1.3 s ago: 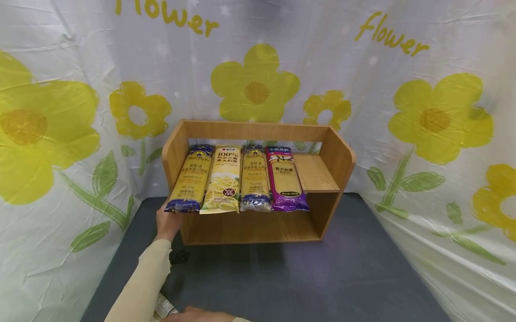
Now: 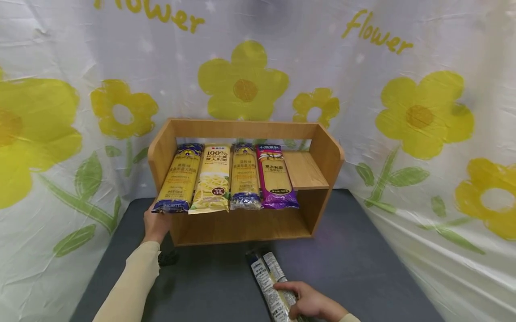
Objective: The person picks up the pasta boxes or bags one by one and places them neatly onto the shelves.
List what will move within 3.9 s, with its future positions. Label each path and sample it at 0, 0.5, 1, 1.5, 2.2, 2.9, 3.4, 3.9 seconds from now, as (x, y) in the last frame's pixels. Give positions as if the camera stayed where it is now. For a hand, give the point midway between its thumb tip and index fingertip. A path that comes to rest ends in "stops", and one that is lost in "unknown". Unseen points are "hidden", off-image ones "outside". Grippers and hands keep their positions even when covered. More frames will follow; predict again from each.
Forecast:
silver and dark blue spaghetti bag: (274, 292) (327, 284) (359, 260) (337, 221) (307, 183) (303, 173) stops
right hand: (278, 301) (323, 284) (352, 255) (331, 214) (305, 178) (300, 168) stops

